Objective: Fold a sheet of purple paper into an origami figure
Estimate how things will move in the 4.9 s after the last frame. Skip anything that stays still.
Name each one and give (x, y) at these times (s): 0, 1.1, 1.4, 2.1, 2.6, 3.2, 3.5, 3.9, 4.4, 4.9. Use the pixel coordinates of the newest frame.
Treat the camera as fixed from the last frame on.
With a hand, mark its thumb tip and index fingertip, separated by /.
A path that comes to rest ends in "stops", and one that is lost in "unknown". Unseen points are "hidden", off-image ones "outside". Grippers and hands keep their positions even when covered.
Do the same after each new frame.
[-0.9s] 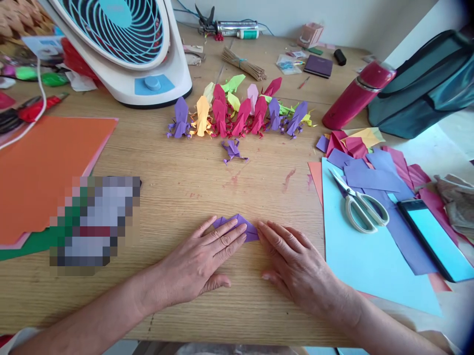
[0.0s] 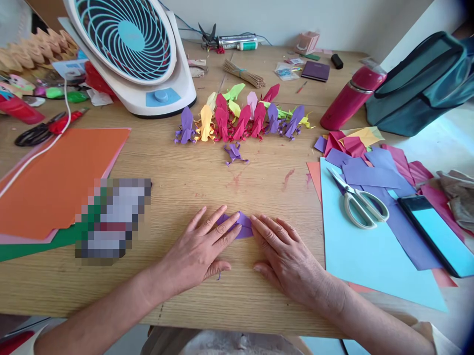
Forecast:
folded purple origami paper: (238, 226) (242, 230) (252, 219) (261, 186) (257, 188) (243, 178) (243, 180) (246, 182) (247, 185) (245, 181)
left hand: (234, 264)/(244, 228) (238, 229)/(240, 221) (249, 222)/(258, 209) (269, 194)/(260, 193) (271, 192)/(259, 200) (254, 177)/(248, 185) (254, 181)/(248, 185) (255, 184)/(248, 189) (258, 189)/(253, 189) (254, 183)/(246, 187)
right hand: (255, 263)/(250, 226) (264, 257)/(253, 233) (265, 228)/(265, 233) (254, 204)/(261, 216) (254, 206)/(253, 223) (251, 216)/(256, 233) (258, 204)/(258, 217) (245, 205)/(255, 218) stops

